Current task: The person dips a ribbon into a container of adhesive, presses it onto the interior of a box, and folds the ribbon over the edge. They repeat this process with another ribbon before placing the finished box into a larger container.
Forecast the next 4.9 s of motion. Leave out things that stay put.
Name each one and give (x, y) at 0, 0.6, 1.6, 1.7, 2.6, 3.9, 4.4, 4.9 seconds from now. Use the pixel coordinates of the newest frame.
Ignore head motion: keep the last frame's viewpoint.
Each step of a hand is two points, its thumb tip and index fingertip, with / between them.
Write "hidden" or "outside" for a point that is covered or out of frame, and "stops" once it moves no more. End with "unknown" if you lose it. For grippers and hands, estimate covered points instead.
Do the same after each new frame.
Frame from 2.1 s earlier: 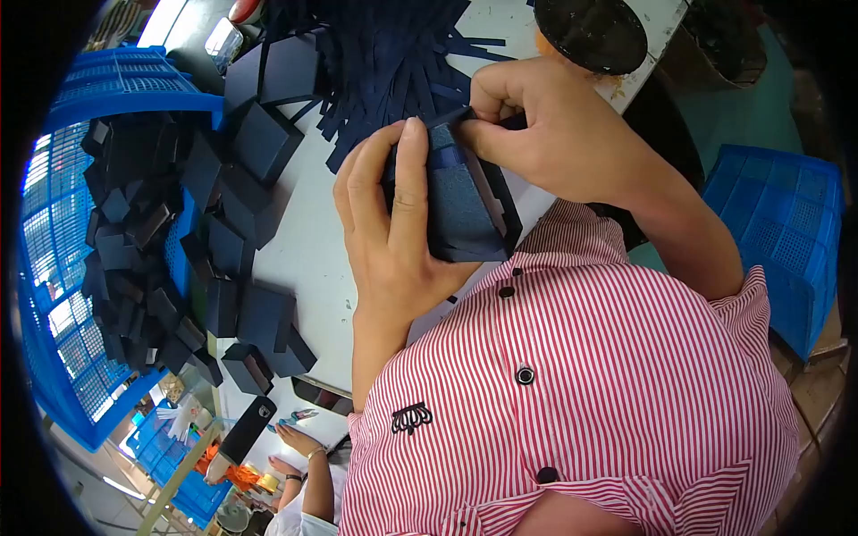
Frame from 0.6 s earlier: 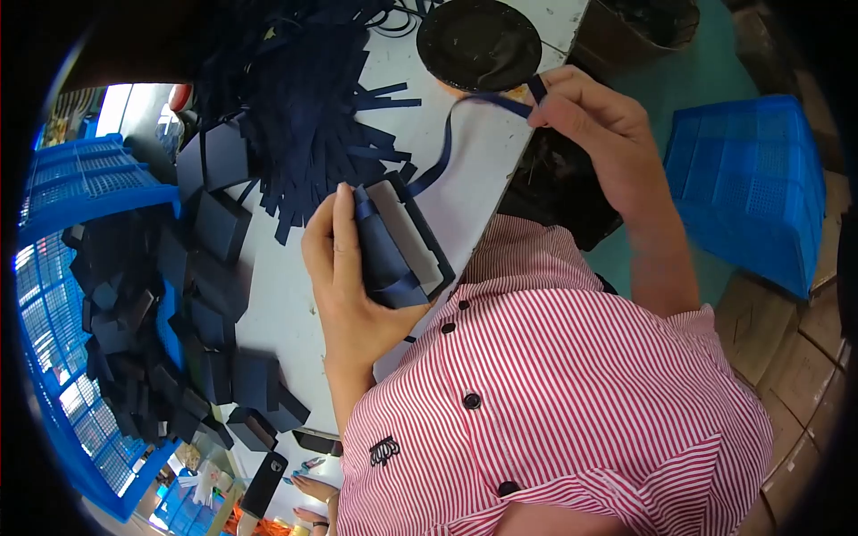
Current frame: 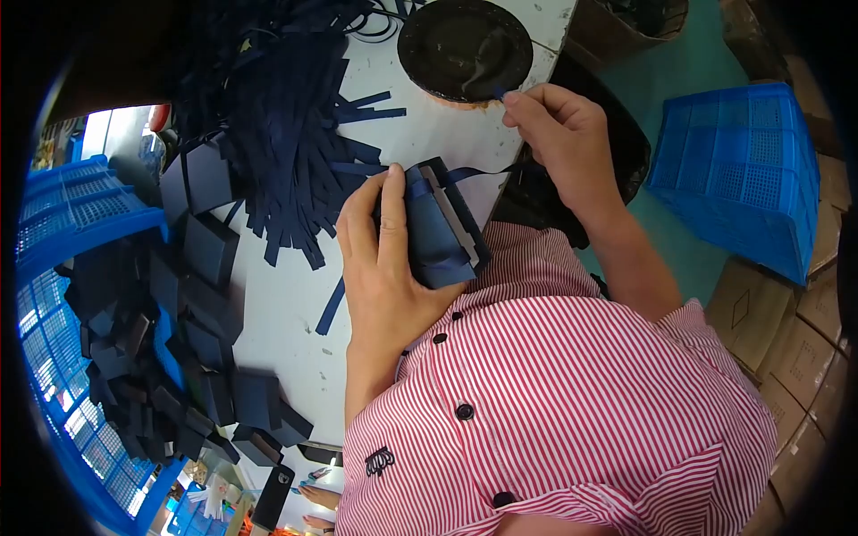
navy cardboard box: (440, 225) (428, 224) (349, 247) (337, 263) (319, 300) (314, 289) (368, 461) (423, 445)
navy ribbon: (509, 167) (505, 161) (413, 202) (394, 215) (415, 259) (367, 259) hidden hidden
left hand: (455, 262)/(398, 170) (448, 261)/(383, 169) (394, 260)/(265, 210) (382, 269)/(243, 231) (361, 292)/(228, 284) (355, 286)/(228, 271) (401, 477)/(353, 444) (432, 451)/(406, 449)
right hand: (509, 98)/(504, 121) (494, 103)/(491, 124) (449, 241)/(438, 231) (421, 267)/(410, 257) (388, 279)/(396, 271) (354, 293)/(349, 268) (364, 263)/(386, 252) (315, 253)/(298, 263)

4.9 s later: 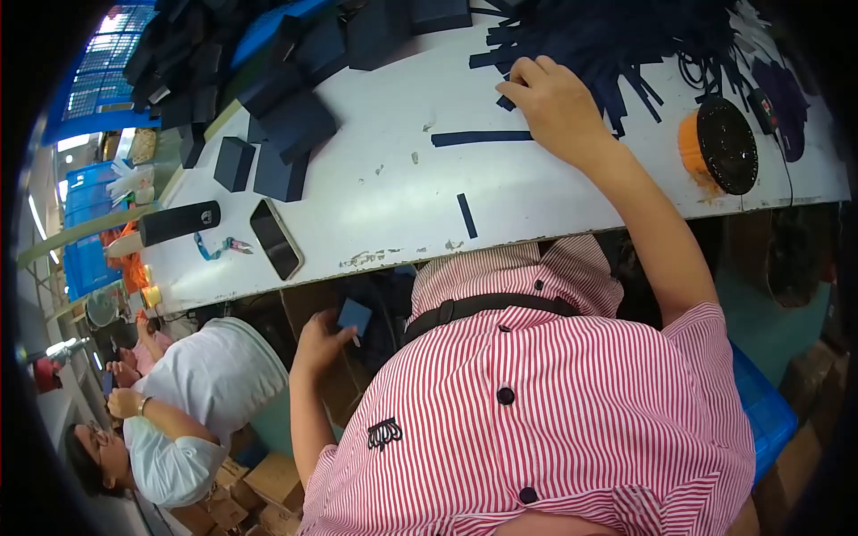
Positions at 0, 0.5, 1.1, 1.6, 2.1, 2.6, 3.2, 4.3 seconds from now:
navy cardboard box: (378, 33) (378, 33) (378, 33) (383, 21) (397, 34) (556, 172) (579, 189) (584, 188)
navy ribbon: hidden (518, 88) (572, 51) (673, 126) (619, 162) (706, 207) (736, 200) (728, 188)
left hand: (356, 332)/(335, 306) (509, 97)/(494, 54) (499, 73)/(507, 61) (412, 30)/(369, 8) (430, 54)/(350, 3) (544, 199)/(595, 102) (587, 219)/(628, 145) (592, 215)/(628, 131)
right hand: (527, 99)/(510, 88) (533, 77)/(531, 71) (737, 32)/(702, 6) (670, 125)/(659, 98) (634, 164)/(627, 132) (716, 213)/(711, 217) (738, 204)/(729, 210) (729, 191)/(721, 197)

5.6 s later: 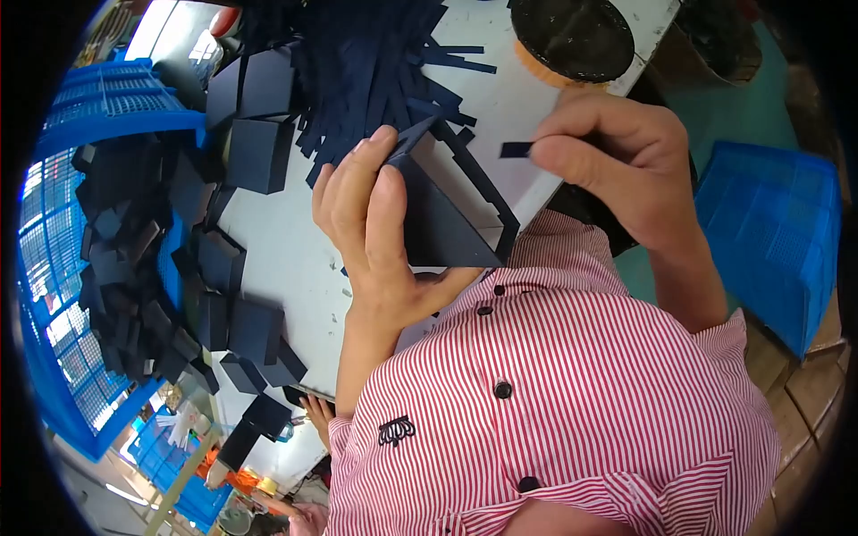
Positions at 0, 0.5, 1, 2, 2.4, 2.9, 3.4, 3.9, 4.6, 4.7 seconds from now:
navy cardboard box: (452, 201) (434, 224) (429, 222) (438, 224) (391, 238) (381, 235) (409, 223) (506, 198) (501, 188) (500, 189)
navy ribbon: (519, 150) (453, 167) (522, 140) (467, 141) (458, 148) (464, 209) (579, 136) (588, 158) (580, 143) (579, 144)
left hand: (485, 241)/(374, 149) (491, 261)/(387, 196) (492, 260)/(396, 202) (462, 257)/(378, 166) (448, 289)/(297, 181) (445, 292)/(289, 171) (453, 268)/(334, 151) (506, 243)/(479, 120) (509, 241)/(479, 116) (505, 239)/(473, 116)
right hand: (541, 158)/(539, 148) (471, 171)/(477, 159) (464, 166)/(478, 164) (440, 168)/(478, 159) (475, 113)/(445, 110) (519, 223)/(494, 207) (729, 196)/(692, 179) (620, 102)/(600, 116) (591, 81)/(576, 102) (592, 83)/(578, 103)

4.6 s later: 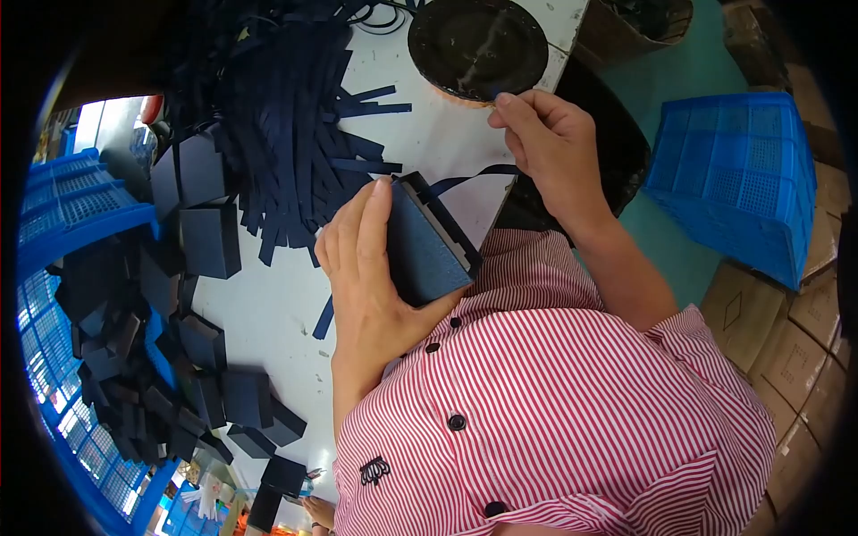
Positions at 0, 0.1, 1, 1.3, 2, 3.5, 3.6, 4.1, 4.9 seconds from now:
navy cardboard box: (429, 241) (429, 241) (380, 252) (332, 307) (319, 335) (327, 318) (318, 317) (318, 328) (374, 358)
navy ribbon: (503, 169) (503, 170) (435, 179) (409, 228) (372, 253) (337, 266) (339, 273) (338, 314) (337, 359)
left hand: (454, 284)/(386, 180) (449, 283)/(381, 181) (420, 281)/(291, 210) (390, 313)/(228, 312) (381, 332)/(229, 350) (383, 313)/(232, 322) (377, 309)/(229, 328) (385, 304)/(257, 329) (386, 425)/(363, 305)
right hand: (501, 101)/(492, 125) (503, 102)/(494, 126) (497, 211)/(490, 203) (431, 292)/(424, 279) (393, 316)/(398, 309) (359, 295)/(374, 274) (368, 288)/(349, 261) (348, 333)/(353, 315) (382, 272)/(381, 272)

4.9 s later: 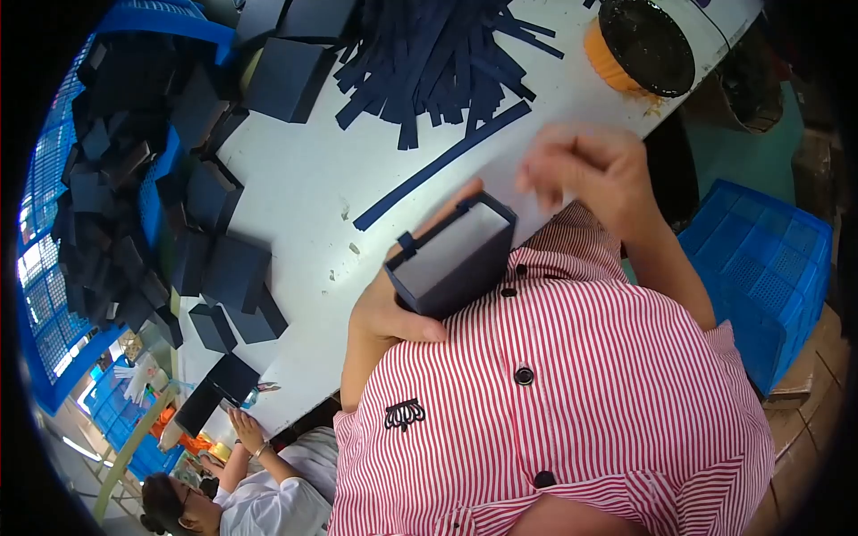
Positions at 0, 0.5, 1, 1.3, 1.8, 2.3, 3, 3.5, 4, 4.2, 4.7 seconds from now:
navy cardboard box: (453, 257) (403, 236) (450, 208) (467, 199) (377, 212) (475, 215) (519, 209) (533, 234) (519, 209) (540, 197) (550, 242)
navy ribbon: (408, 244) (362, 239) (420, 214) (445, 200) (335, 221) (446, 204) (493, 199) (498, 215) (462, 200) (491, 187) (510, 218)
navy ribbon: (442, 161) (435, 152) (470, 96) (484, 98) (466, 135) (505, 129) (539, 109) (536, 100) (670, 127) (692, 115) (678, 113)
left hand: (443, 338)/(453, 201) (431, 321)/(401, 181) (473, 298)/(459, 124) (486, 288)/(482, 119) (414, 296)/(372, 138) (480, 305)/(495, 136) (512, 300)/(542, 127) (498, 333)/(553, 167) (498, 326)/(548, 145) (534, 305)/(550, 128) (527, 318)/(553, 194)
right hand: (532, 162)/(520, 166) (518, 124)/(521, 115) (504, 108)/(498, 96) (499, 81)/(481, 71) (525, 122)/(530, 115) (525, 140)/(526, 131) (581, 105)/(538, 77) (544, 121)/(513, 101) (676, 140)/(665, 137) (695, 126)/(680, 133) (681, 122)/(669, 132)

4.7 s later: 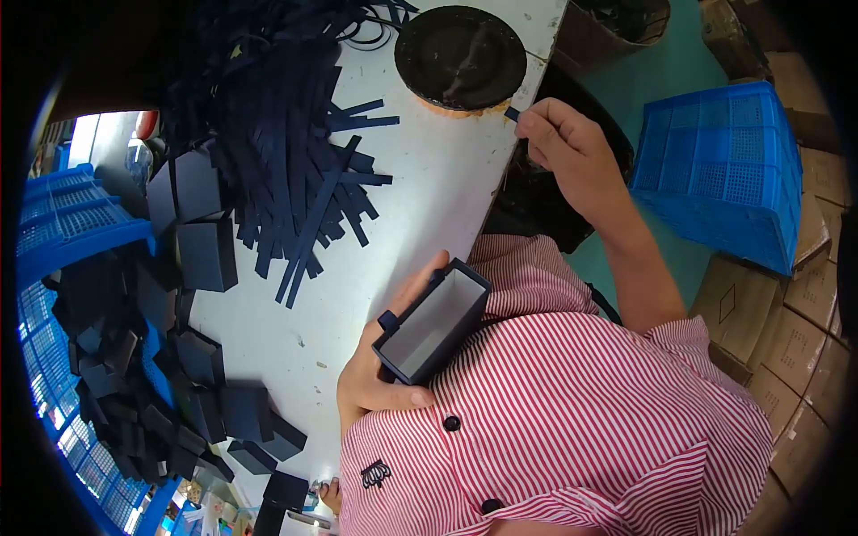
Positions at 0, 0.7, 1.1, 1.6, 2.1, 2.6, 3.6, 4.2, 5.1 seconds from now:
navy cardboard box: (433, 323) (393, 271) (386, 263) (386, 256) (364, 258) (343, 288) (338, 296) (339, 292) (314, 298)
navy ribbon: (389, 322) (364, 309) (361, 305) (366, 302) (361, 304) (356, 344) (360, 345) (353, 344) (319, 343)
navy ribbon: (513, 115) (499, 100) (484, 98) (489, 103) (500, 125) (349, 238) (395, 205) (334, 230) (360, 227)
left hand: (427, 400)/(431, 269) (450, 331)/(350, 208) (444, 322)/(341, 201) (440, 310)/(331, 198) (417, 288)/(297, 201) (367, 291)/(253, 249) (371, 298)/(289, 259) (373, 300)/(278, 250) (365, 314)/(244, 259)
right hand: (523, 122)/(519, 137) (506, 106)/(505, 130) (489, 102)/(490, 129) (498, 101)/(496, 127) (509, 133)/(508, 152) (368, 246)/(369, 230) (345, 250)/(362, 231) (334, 242)/(355, 235) (399, 232)/(366, 216)

